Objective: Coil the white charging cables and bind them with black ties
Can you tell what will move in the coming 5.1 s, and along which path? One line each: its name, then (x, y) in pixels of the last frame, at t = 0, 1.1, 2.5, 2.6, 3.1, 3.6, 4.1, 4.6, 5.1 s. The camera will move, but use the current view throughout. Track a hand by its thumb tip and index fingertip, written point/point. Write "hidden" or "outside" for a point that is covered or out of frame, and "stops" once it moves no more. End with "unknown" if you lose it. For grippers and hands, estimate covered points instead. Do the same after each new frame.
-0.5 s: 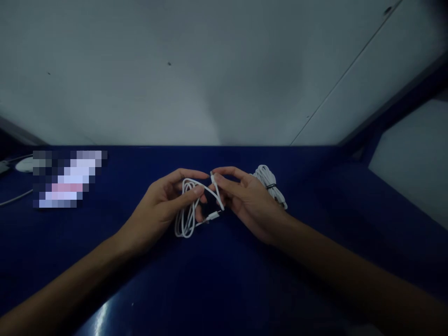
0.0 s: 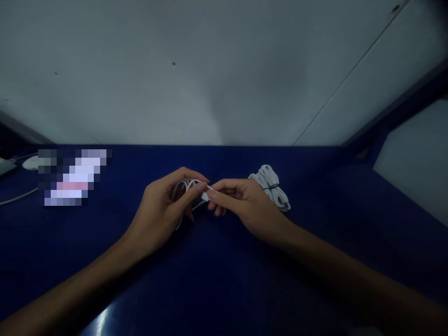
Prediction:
white USB charging cable: (187, 195) (179, 186) (202, 191) (205, 197) (205, 200) (208, 197) (211, 198) stops
left hand: (208, 187)/(207, 184) (178, 156)/(190, 173) (198, 173)/(214, 173) (202, 177)/(218, 178) (205, 182)/(218, 180) (201, 176)/(216, 185) (203, 176)/(218, 183) (210, 185)/(224, 197) (203, 180)/(219, 187)
right hand: (202, 192)/(202, 201) (212, 185)/(211, 212) (208, 186)/(205, 200) (209, 184)/(208, 199) (208, 188)/(205, 201) (211, 184)/(216, 202) (217, 183)/(219, 201) stops

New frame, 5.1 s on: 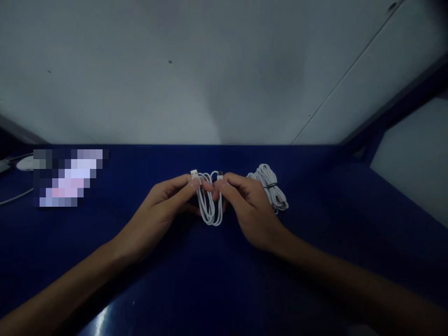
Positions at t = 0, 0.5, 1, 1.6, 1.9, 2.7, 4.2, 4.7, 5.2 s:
white USB charging cable: (210, 199) (209, 201) (208, 198) (201, 189) (204, 195) (200, 197) (199, 195) (197, 194) (209, 198)
left hand: (201, 180)/(217, 187) (205, 182)/(220, 192) (204, 180)/(212, 194) (194, 169)/(200, 186) (193, 169)/(201, 186) (199, 174)/(209, 188) (193, 170)/(203, 183) (194, 172)/(203, 184) (207, 183)/(219, 186)
right hand: (216, 181)/(216, 203) (214, 182)/(217, 205) (211, 185)/(218, 205) (218, 173)/(204, 183) (216, 171)/(207, 180) (210, 176)/(206, 184) (206, 185)/(210, 186) (210, 180)/(211, 184) (207, 185)/(211, 187)

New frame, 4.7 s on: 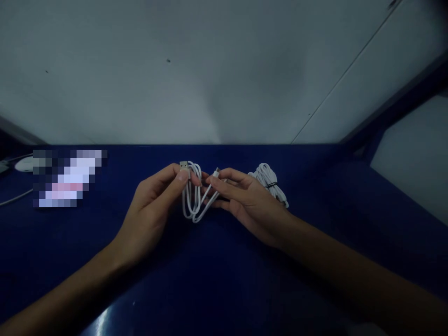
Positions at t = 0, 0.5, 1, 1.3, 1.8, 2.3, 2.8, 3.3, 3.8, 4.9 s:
white USB charging cable: (196, 194) (208, 198) (211, 200) (214, 201) (219, 212) (217, 223) (219, 224) (223, 231) (223, 237) (228, 244)
left hand: (193, 171)/(202, 184) (206, 182)/(218, 186) (203, 181)/(214, 179) (206, 188)/(218, 182) (211, 190)/(220, 189) (215, 204)/(224, 203) (217, 209)/(224, 204) (220, 208)/(226, 216) (220, 213)/(223, 228) (219, 222)/(225, 230)
right hand: (209, 180)/(211, 184) (206, 185)/(210, 187) (206, 183)/(208, 182) (205, 182)/(204, 184) (217, 190)/(219, 196) (217, 198)/(221, 209) (216, 201)/(221, 209) (223, 210)/(230, 216) (219, 214)/(224, 225) (224, 216)/(231, 229)

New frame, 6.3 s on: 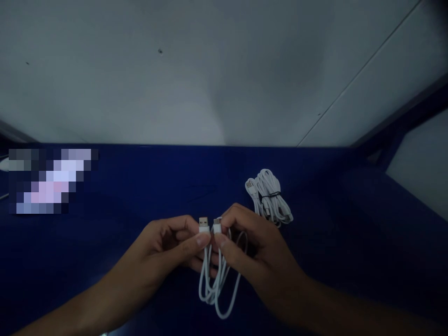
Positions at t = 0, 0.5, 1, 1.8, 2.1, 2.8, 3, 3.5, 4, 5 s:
left hand: (211, 236)/(217, 252) (212, 238)/(219, 250) (211, 240)/(218, 250) (208, 233)/(212, 251) (208, 233)/(214, 248) (204, 235)/(212, 251) (205, 235)/(212, 251) (207, 239)/(210, 255) stops

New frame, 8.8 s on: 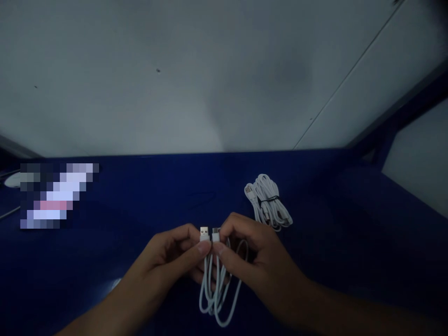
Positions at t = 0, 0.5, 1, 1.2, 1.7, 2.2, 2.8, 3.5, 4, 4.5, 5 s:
white USB charging cable: (217, 278) (217, 278) (216, 278) (216, 278) (217, 278) (216, 277) (214, 275) (199, 257) (199, 256) (198, 255) (204, 255)
left hand: (209, 246)/(213, 262) (205, 247)/(211, 263) (205, 246)/(210, 262) (207, 246)/(211, 263) (206, 246)/(209, 261) (214, 244)/(214, 266) (213, 244)/(212, 260) (198, 230)/(205, 238) (201, 233)/(211, 238) (202, 238)/(206, 247) (207, 246)/(217, 244)
right hand: (211, 247)/(221, 258) (211, 247)/(222, 260) (211, 248)/(221, 259) (211, 246)/(220, 257) (211, 248)/(221, 259) (211, 247)/(221, 258) (211, 243)/(220, 256) (210, 223)/(214, 229) (208, 230)/(217, 248) (206, 226)/(212, 255) (207, 222)/(219, 254)

